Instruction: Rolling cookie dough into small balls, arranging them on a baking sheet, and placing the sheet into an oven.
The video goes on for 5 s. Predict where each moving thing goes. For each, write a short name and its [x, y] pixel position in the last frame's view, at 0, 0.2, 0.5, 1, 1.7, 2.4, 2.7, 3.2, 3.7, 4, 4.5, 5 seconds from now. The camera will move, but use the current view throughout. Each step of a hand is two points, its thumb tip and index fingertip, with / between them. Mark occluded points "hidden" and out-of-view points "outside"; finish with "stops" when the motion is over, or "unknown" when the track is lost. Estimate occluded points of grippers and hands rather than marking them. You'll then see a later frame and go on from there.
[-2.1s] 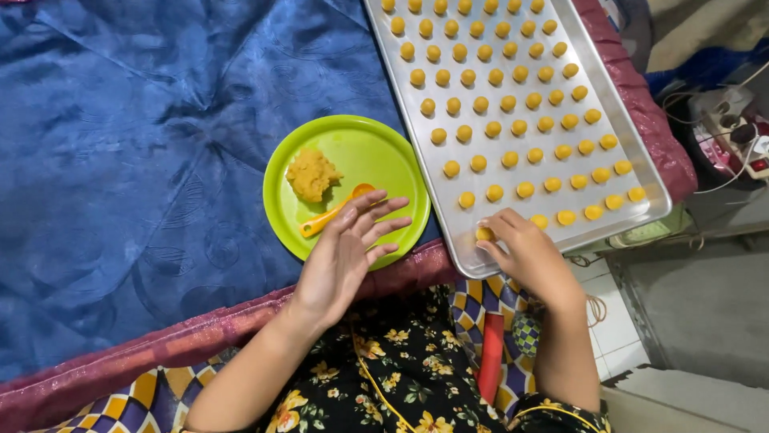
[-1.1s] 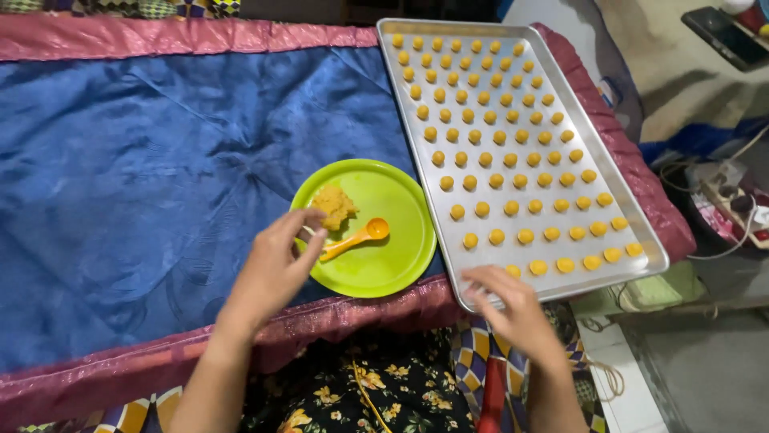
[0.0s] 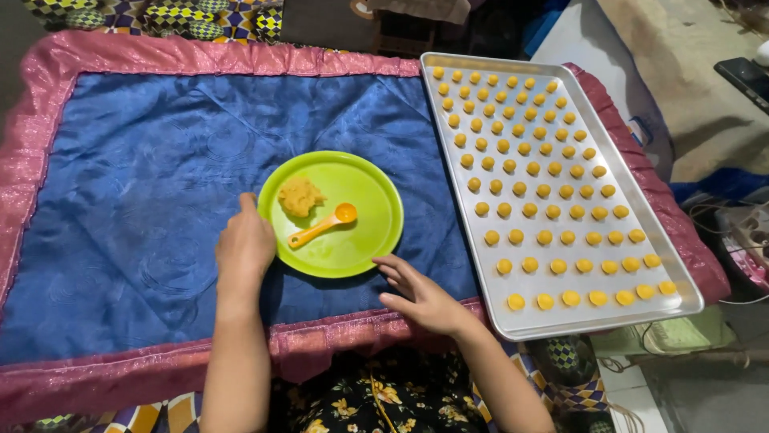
metal baking sheet: [541, 186] [541, 186] [541, 186] [541, 186] [563, 179] [556, 173] [557, 177] [552, 183] [528, 176] [480, 153] [350, 100] [251, 80]
left hand: [260, 223]/[254, 205] [260, 221]/[251, 197] [293, 206]/[286, 177] [397, 248]/[406, 238] [478, 242]/[472, 243] [458, 201]/[442, 205] [455, 203]/[439, 205] [453, 199]/[433, 188] [422, 180]/[414, 172] [372, 170]/[366, 156] [223, 165]/[222, 143] [140, 167]/[139, 143]
right hand: [381, 298]/[375, 259] [370, 287]/[365, 245] [376, 286]/[374, 242] [476, 292]/[475, 244] [655, 269]/[648, 251] [664, 244]/[664, 241] [646, 240]/[647, 247] [659, 247]/[650, 253] [622, 274]/[616, 275] [581, 256]/[577, 255] [499, 206]/[498, 208] [439, 188]/[440, 190]

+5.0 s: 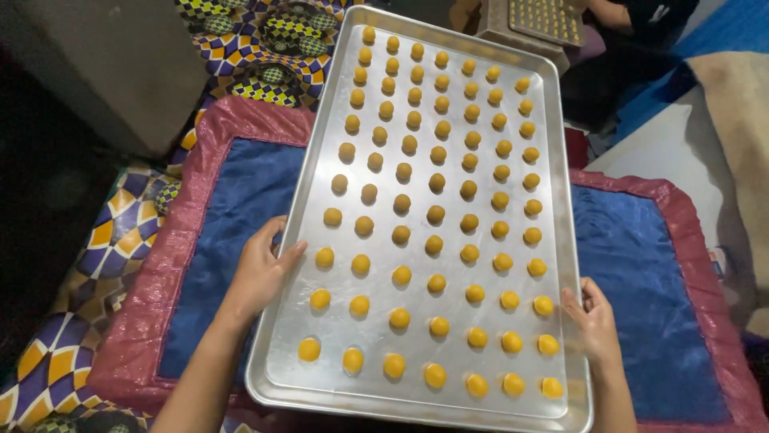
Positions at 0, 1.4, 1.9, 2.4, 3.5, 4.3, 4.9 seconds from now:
metal baking sheet: [433, 198] [424, 207] [372, 187] [417, 181] [414, 191] [408, 182] [401, 205]
left hand: [301, 250]/[301, 224] [305, 293]/[300, 281] [246, 275]/[240, 266] [279, 254]/[272, 245] [283, 266]/[276, 234] [260, 252]/[255, 220] [259, 267]/[251, 230]
right hand: [565, 294]/[563, 294] [549, 268]/[554, 271] [514, 249]/[520, 252] [534, 247]/[540, 251] [553, 266]/[554, 265] [553, 250]/[553, 251] [538, 278]/[536, 276]

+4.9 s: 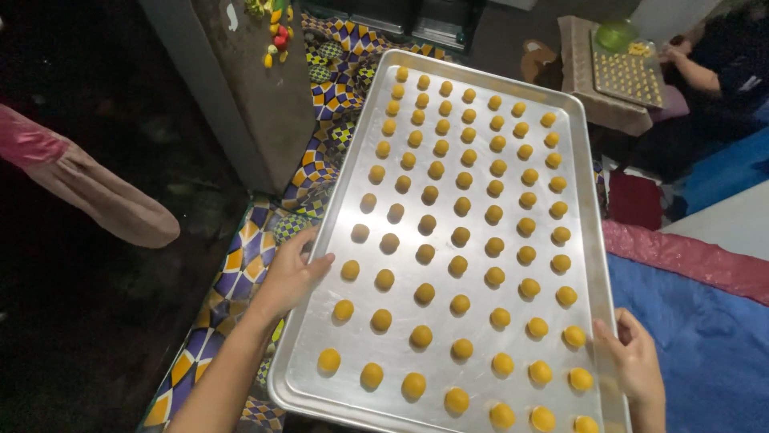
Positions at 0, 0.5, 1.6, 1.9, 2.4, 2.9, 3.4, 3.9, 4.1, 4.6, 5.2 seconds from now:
metal baking sheet: [459, 226] [381, 208] [333, 99] [365, 86] [412, 67] [438, 52] [381, 21] [366, 1] outside [337, 20] [342, 43]
left hand: [327, 261]/[325, 230] [256, 265]/[259, 236] [235, 174]/[238, 154] [267, 174]/[267, 155] [307, 144]/[309, 128] [333, 124]/[334, 109] [297, 113]/[293, 95] [292, 73]/[292, 69] [279, 47]/[278, 44] [281, 76]/[277, 79] [292, 90]/[283, 96]
right hand: [598, 325]/[597, 324] [540, 297]/[539, 288] [485, 208]/[486, 204] [504, 183]/[504, 183] [527, 175]/[528, 181] [554, 160]/[556, 163] [504, 98]/[506, 102] [472, 66]/[475, 71] [454, 46]/[459, 50] [442, 56]/[447, 61] [433, 52]/[446, 55]

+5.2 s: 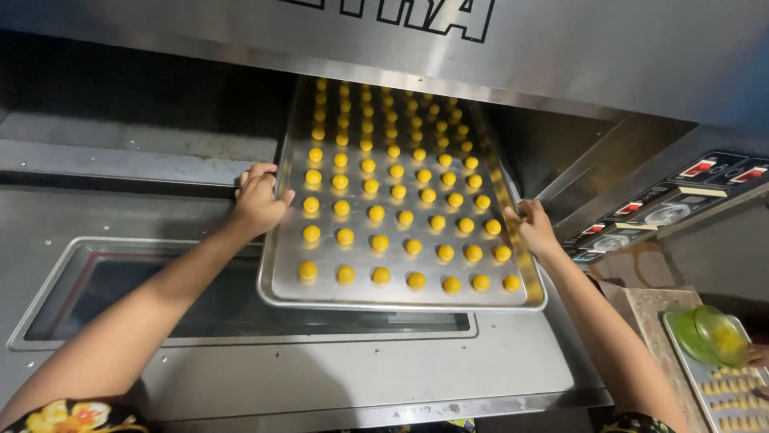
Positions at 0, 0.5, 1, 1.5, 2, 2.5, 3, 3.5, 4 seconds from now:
metal baking sheet: [398, 180] [407, 60] [365, 53] [349, 83] outside stops
steel oven door with window: [258, 292] [258, 292] [258, 292] [258, 292] [258, 292] [258, 292] [258, 292] [335, 106] [346, 50]
left hand: [293, 192]/[275, 194] [318, 204]/[332, 189] [295, 144]/[299, 150] [288, 129]/[292, 136] [288, 198]/[305, 193] [255, 217]/[277, 209] [346, 233]/[360, 226] [355, 214]/[367, 187] [396, 139]/[386, 119]
right hand: [504, 209]/[514, 213] [479, 237]/[471, 222] [439, 174]/[430, 170] [413, 144]/[409, 147] [429, 200]/[413, 171] [369, 244]/[353, 232] [407, 265]/[395, 267] [446, 268]/[439, 260] [571, 159]/[540, 149]

